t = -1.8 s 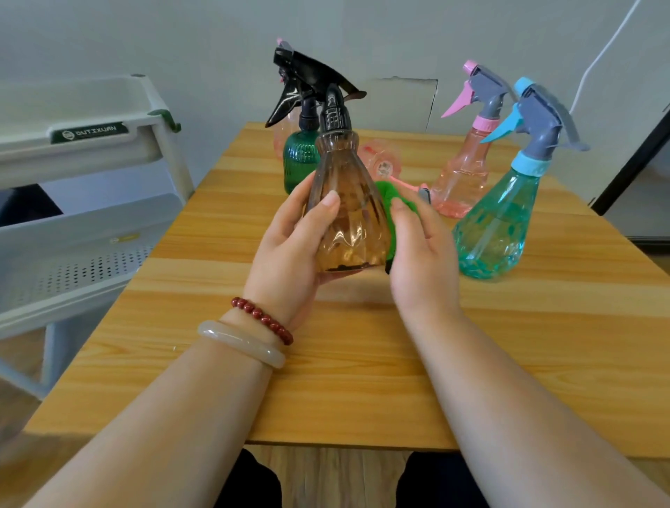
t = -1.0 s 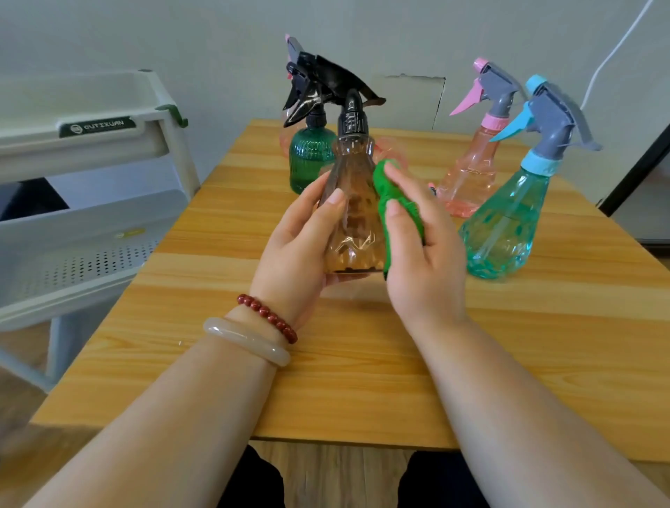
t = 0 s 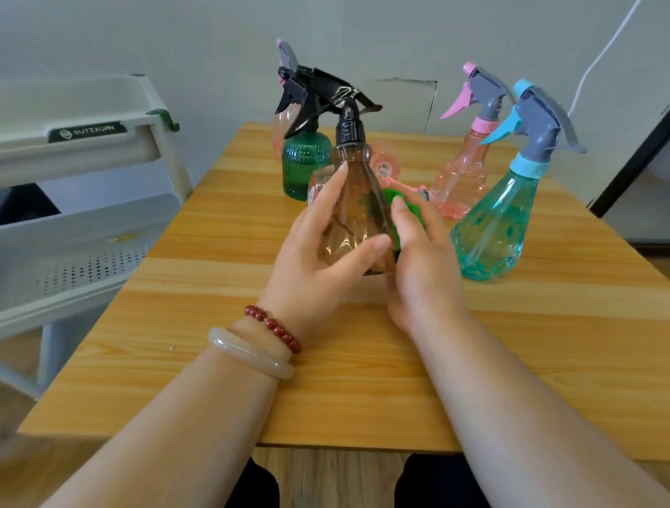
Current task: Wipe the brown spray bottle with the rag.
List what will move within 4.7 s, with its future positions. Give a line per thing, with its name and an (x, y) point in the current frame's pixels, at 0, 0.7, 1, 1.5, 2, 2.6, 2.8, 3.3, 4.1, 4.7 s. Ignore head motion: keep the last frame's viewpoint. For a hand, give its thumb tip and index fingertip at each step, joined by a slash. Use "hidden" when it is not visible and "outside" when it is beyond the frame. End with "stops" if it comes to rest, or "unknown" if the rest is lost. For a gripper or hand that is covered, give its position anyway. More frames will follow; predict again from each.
brown spray bottle: (356, 209) (338, 211) (345, 226) (342, 217) (344, 208) (339, 203) (346, 204) (339, 197) (338, 196) (358, 218)
green rag: (396, 207) (368, 207) (371, 205) (371, 207) (387, 212) (376, 201) (380, 203) (382, 218) (369, 200) (389, 194)
left hand: (383, 234)/(348, 168) (356, 229)/(332, 171) (373, 241)/(352, 176) (367, 234)/(343, 174) (337, 202)/(326, 159) (333, 200)/(322, 166) (337, 201)/(330, 165) (305, 186)/(312, 159) (327, 198)/(320, 168) (374, 235)/(354, 183)
right hand: (386, 199)/(377, 181) (367, 211)/(358, 173) (375, 216)/(358, 175) (373, 220)/(360, 176) (386, 201)/(368, 172) (377, 203)/(361, 171) (383, 208)/(364, 175) (374, 194)/(361, 169) (368, 219)/(359, 177) (385, 207)/(379, 163)

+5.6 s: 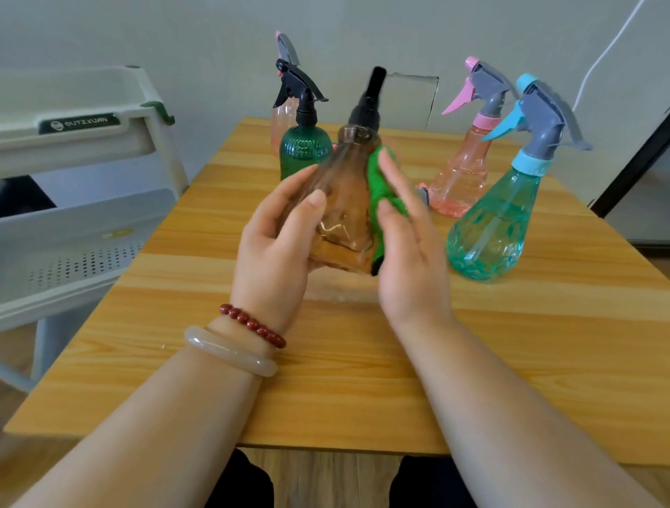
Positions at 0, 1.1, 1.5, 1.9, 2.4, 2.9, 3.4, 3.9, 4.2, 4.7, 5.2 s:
brown spray bottle: (345, 201) (322, 208) (327, 206) (345, 214) (330, 204) (324, 201) (325, 193) (325, 211) (361, 211) (356, 209) (338, 198)
green rag: (381, 199) (353, 192) (361, 195) (374, 203) (364, 209) (357, 212) (374, 209) (356, 218) (397, 205) (390, 200) (388, 214)
left hand: (318, 201)/(322, 172) (317, 194)/(322, 172) (314, 188)/(320, 167) (343, 203)/(341, 172) (324, 194)/(322, 165) (319, 194)/(317, 168) (308, 190)/(309, 167) (326, 191)/(321, 167) (336, 199)/(341, 177) (327, 191)/(339, 176) (309, 193)/(319, 165)
right hand: (375, 203)/(371, 159) (342, 219)/(335, 169) (352, 221)/(338, 176) (369, 224)/(350, 178) (358, 229)/(340, 177) (351, 242)/(327, 189) (338, 226)/(351, 166) (322, 239)/(331, 180) (397, 197)/(398, 152) (386, 202)/(390, 152) (347, 222)/(373, 164)

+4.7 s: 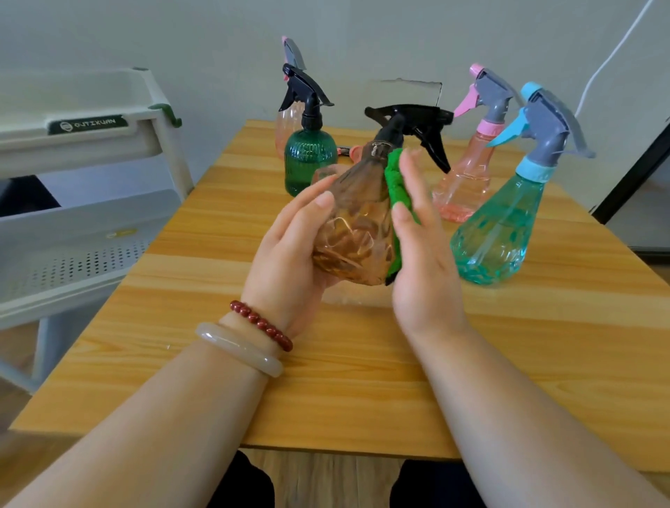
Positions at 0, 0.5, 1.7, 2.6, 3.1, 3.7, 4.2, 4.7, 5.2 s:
brown spray bottle: (361, 213) (344, 202) (358, 216) (365, 222) (358, 200) (360, 195) (358, 202) (327, 231) (338, 226)
green rag: (396, 204) (393, 218) (394, 203) (396, 211) (423, 210) (451, 212) (451, 213) (379, 214) (387, 210)
left hand: (334, 194)/(345, 180) (315, 196)/(326, 169) (349, 213)/(344, 179) (364, 224)/(362, 182) (352, 195)/(332, 149) (391, 227)/(369, 138) (406, 299)/(409, 127) (379, 279)/(350, 169) (400, 270)/(364, 160)
right hand: (391, 206)/(396, 157) (353, 225)/(379, 169) (388, 204)/(383, 160) (401, 211)/(389, 172) (383, 206)/(403, 167) (425, 191)/(432, 150) (424, 178)/(404, 164) (374, 218)/(365, 165) (388, 203)/(373, 161)

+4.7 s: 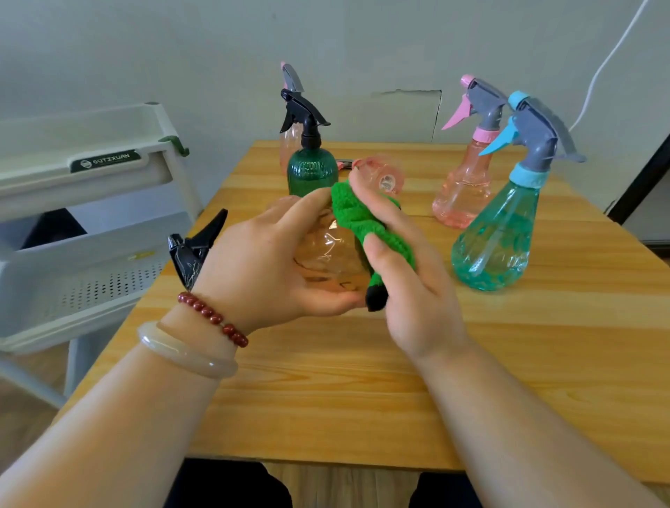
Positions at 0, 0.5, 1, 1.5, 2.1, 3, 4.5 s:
brown spray bottle: (319, 249) (329, 244) (330, 232) (324, 235) (316, 264) (331, 276) (337, 280)
green rag: (368, 230) (377, 226) (377, 226) (382, 227) (372, 245) (372, 254) (373, 259)
left hand: (370, 293)/(340, 187) (389, 285)/(352, 180) (385, 267)/(339, 175) (380, 283)/(329, 172) (360, 260)/(336, 218) (329, 233)/(334, 217) (341, 233)/(347, 219)
right hand: (364, 235)/(352, 184) (377, 218)/(362, 178) (377, 225)/(367, 182) (372, 223)/(367, 192) (364, 239)/(353, 211) (359, 239)/(361, 231) (364, 239)/(364, 233)

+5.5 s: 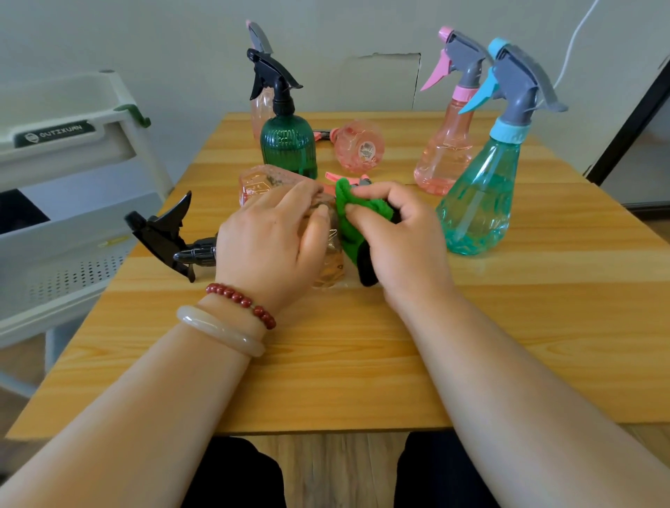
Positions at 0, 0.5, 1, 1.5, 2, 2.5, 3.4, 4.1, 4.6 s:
green rag: (358, 222) (363, 260) (364, 277) (363, 267) (362, 261) (366, 282) (362, 272) (363, 243) (352, 256)
left hand: (317, 200)/(323, 189) (314, 195)/(326, 188) (312, 192)/(327, 186) (313, 192)/(329, 174) (325, 202)/(341, 190) (318, 200)/(337, 193) stops
right hand: (346, 203)/(347, 192) (347, 234)/(344, 231) (346, 250)/(341, 241) (344, 241)/(339, 231) (346, 231)/(343, 221) (345, 261)/(340, 256) (338, 245)/(336, 234) (336, 220)/(340, 210) (336, 226)/(331, 217)

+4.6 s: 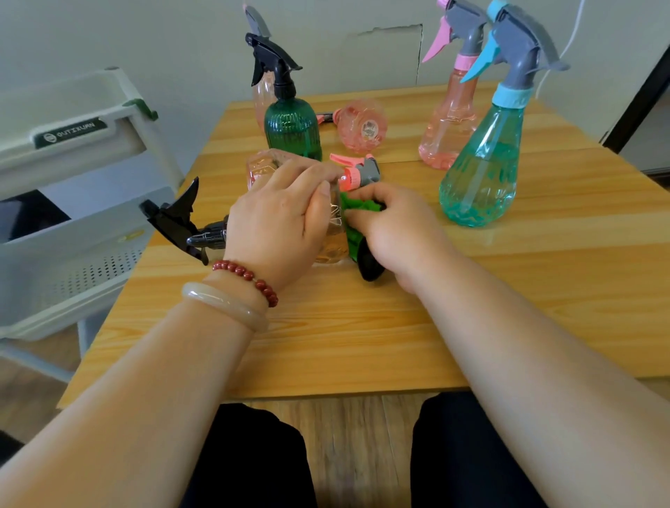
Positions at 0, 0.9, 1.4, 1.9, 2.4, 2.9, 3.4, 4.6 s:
brown spray bottle: (331, 228) (327, 232) (325, 231) (325, 228) (295, 216) (278, 216) (295, 201) (240, 190)
green rag: (358, 233) (348, 249) (356, 261) (347, 254) (341, 281) (341, 281) (341, 281) (346, 257)
left hand: (317, 179)/(337, 172) (314, 181)/(327, 177) (311, 182)/(328, 176) (312, 182)/(327, 176) (269, 172)/(291, 140) (263, 219)/(268, 191) (291, 220)/(257, 200) (266, 204)/(214, 158)
right hand: (341, 204)/(336, 195) (348, 202)/(323, 175) (360, 233)/(338, 196) (351, 219)/(326, 183) (284, 234)/(291, 165) (272, 271)/(285, 179) (300, 256)/(343, 178) (321, 245)/(330, 200)

